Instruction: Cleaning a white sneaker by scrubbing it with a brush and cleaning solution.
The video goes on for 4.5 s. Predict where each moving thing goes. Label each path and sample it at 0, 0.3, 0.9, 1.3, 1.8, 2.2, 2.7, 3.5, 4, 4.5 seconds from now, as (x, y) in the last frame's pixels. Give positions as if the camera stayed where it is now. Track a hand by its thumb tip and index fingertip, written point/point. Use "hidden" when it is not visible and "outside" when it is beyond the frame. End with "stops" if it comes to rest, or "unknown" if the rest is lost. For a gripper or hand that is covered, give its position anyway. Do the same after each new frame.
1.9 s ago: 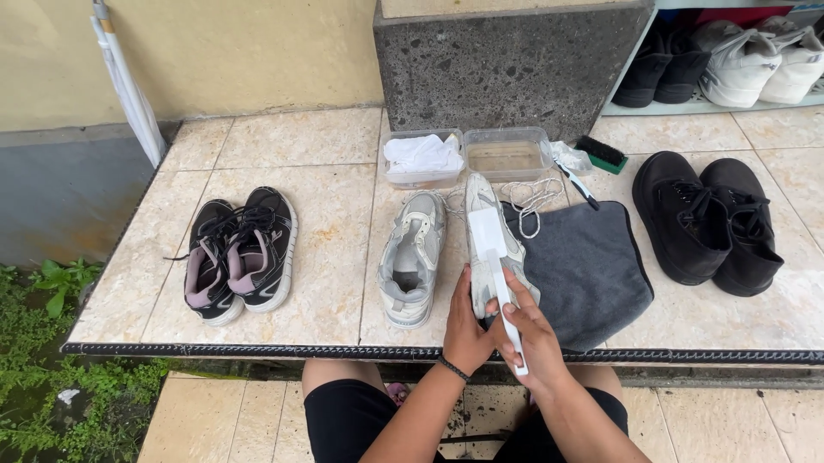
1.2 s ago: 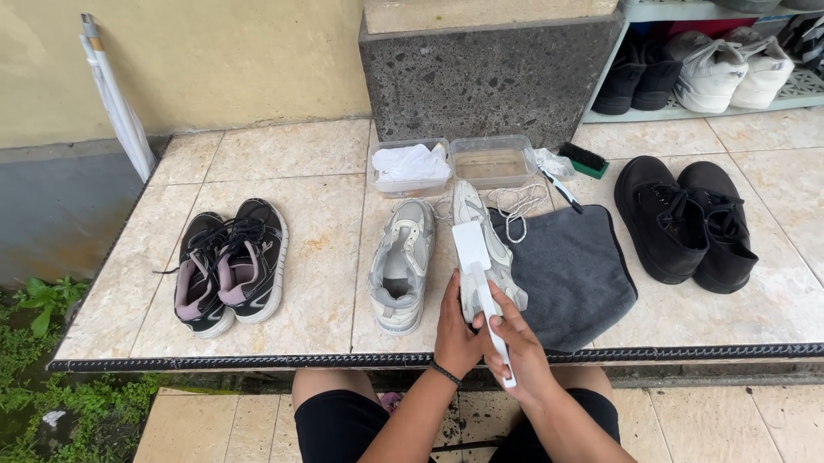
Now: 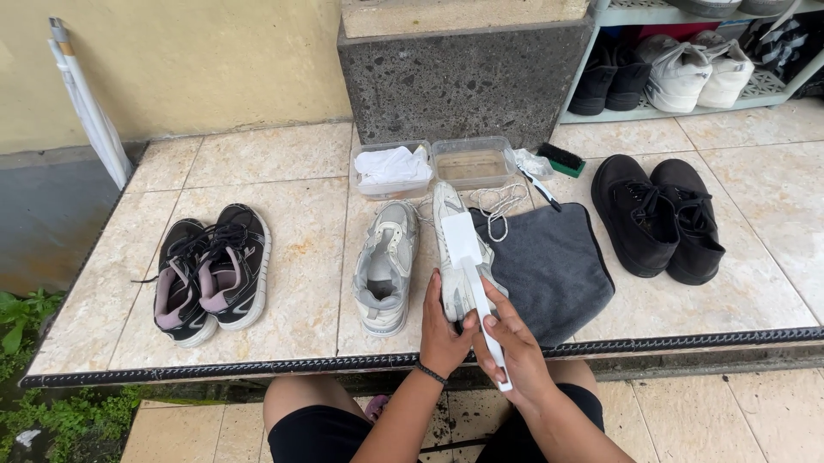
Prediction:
white long-handled scrub brush: (476, 291) (482, 327) (482, 310) (505, 331) (524, 329) (511, 293) (520, 251) (475, 195) (482, 253) (490, 266)
left hand: (478, 316)/(434, 277) (471, 315)/(445, 277) (470, 315)/(444, 276) (471, 315)/(446, 276) (473, 317)/(451, 278) (470, 313)/(458, 282) (480, 312)/(454, 284) (482, 310)/(459, 283) (483, 310)/(432, 274) (483, 309)/(424, 272)
right hand: (487, 317)/(480, 280) (494, 355)/(484, 318) (491, 337)/(483, 301) (519, 359)/(507, 322) (538, 361)/(525, 325) (526, 320)/(514, 286) (534, 277)/(523, 246) (483, 204)/(474, 185) (498, 264)/(481, 243) (511, 281)/(489, 255)

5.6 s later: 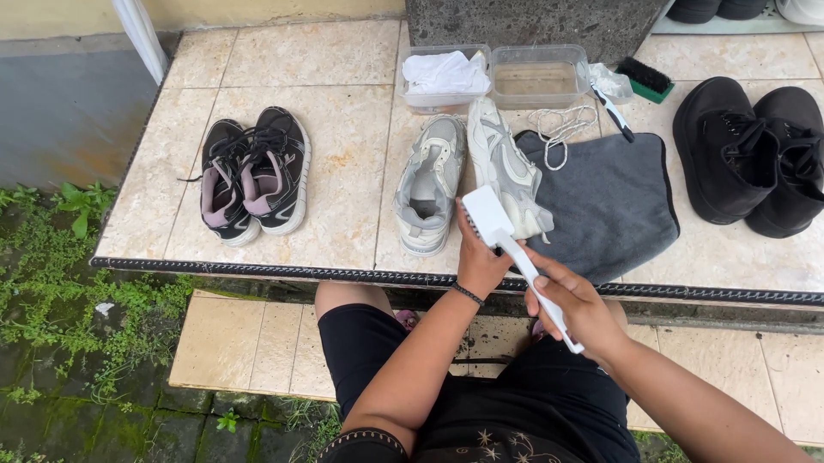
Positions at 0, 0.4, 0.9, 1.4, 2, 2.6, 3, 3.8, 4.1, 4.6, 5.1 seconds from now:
white long-handled scrub brush: (521, 261) (534, 246) (595, 126) (543, 91) (549, 74) (571, 98) (552, 249) (536, 304) (536, 274) (560, 261) (562, 279)
left hand: (523, 243)/(455, 201) (519, 242)/(464, 198) (538, 252)/(507, 178) (530, 244)/(513, 194) (529, 245)/(513, 195) (506, 193)/(503, 175) (503, 134)/(500, 112) (514, 142)/(511, 125) stops
right hand: (542, 281)/(521, 249) (553, 269)/(536, 235) (608, 139)/(600, 115) (547, 92)/(544, 83) (556, 80)/(552, 68) (582, 119)/(572, 98) (564, 278)/(558, 237) (545, 325)/(539, 294) (545, 297)/(540, 264) (563, 282)/(563, 251) (565, 302)/(567, 270)

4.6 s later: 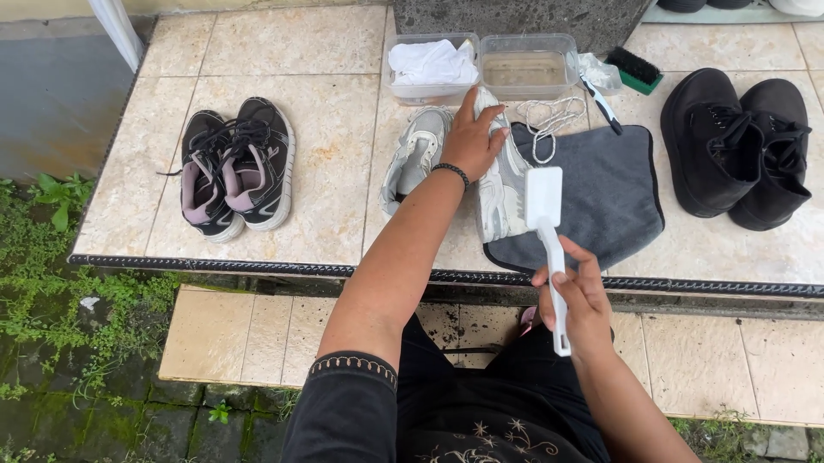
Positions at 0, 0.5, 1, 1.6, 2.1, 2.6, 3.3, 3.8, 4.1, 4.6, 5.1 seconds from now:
white long-handled scrub brush: (554, 253) (556, 272) (553, 273) (543, 261) (558, 261) (535, 269) (519, 293) (522, 277) (541, 283) (533, 288) (556, 282)
white and grey sneaker: (503, 167) (501, 170) (500, 168) (498, 166) (496, 166) (497, 167) (504, 176) (500, 176) (502, 177) (502, 186) (484, 168)
left hand: (505, 128)/(503, 109) (503, 129)/(502, 109) (500, 127)/(499, 107) (495, 127)/(495, 106) (495, 126)/(495, 106) (493, 125)/(494, 105) (496, 133)/(496, 112) (495, 131)/(495, 111) (498, 132)/(499, 112) (508, 144)/(513, 121) (525, 222)/(516, 206)
right hand: (557, 275)/(557, 243) (559, 295)/(561, 263) (560, 301)/(560, 268) (547, 285)/(546, 262) (559, 285)/(561, 260) (540, 294)/(536, 264) (527, 315)/(523, 286) (528, 298)/(525, 269) (549, 308)/(545, 280) (544, 315)/(542, 288) (575, 309)/(563, 285)

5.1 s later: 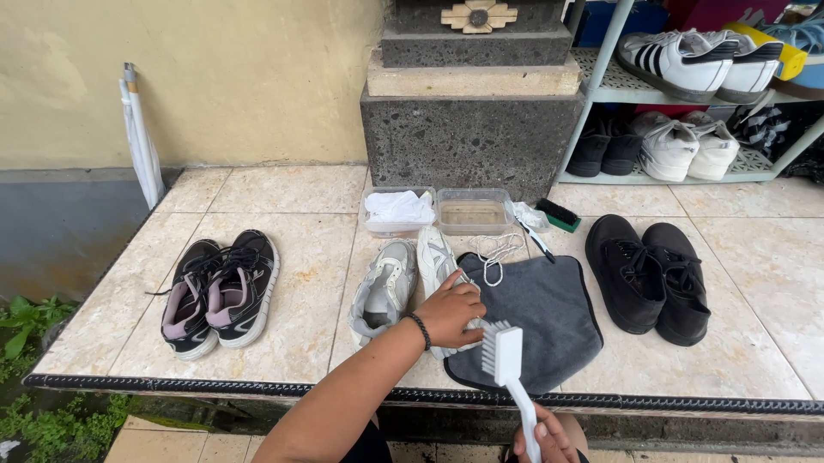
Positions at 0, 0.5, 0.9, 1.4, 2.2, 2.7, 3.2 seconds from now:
white long-handled scrub brush: (521, 400) (585, 316) (523, 287) (538, 295) (508, 213) (495, 217) (511, 222)
white and grey sneaker: (445, 289) (468, 279) (457, 290) (429, 295) (459, 315) stops
left hand: (483, 337)/(475, 323) (458, 241)/(445, 262) (439, 242)/(436, 268) (410, 249)/(415, 273) (494, 325)/(468, 329) (499, 359)/(476, 356) (494, 361)/(485, 350)
right hand: (542, 429)/(528, 403) (601, 338)/(591, 328) (534, 293)/(527, 289) (542, 298)/(536, 294) (513, 230)/(517, 218) (504, 225)/(497, 214) (481, 280)/(484, 262)

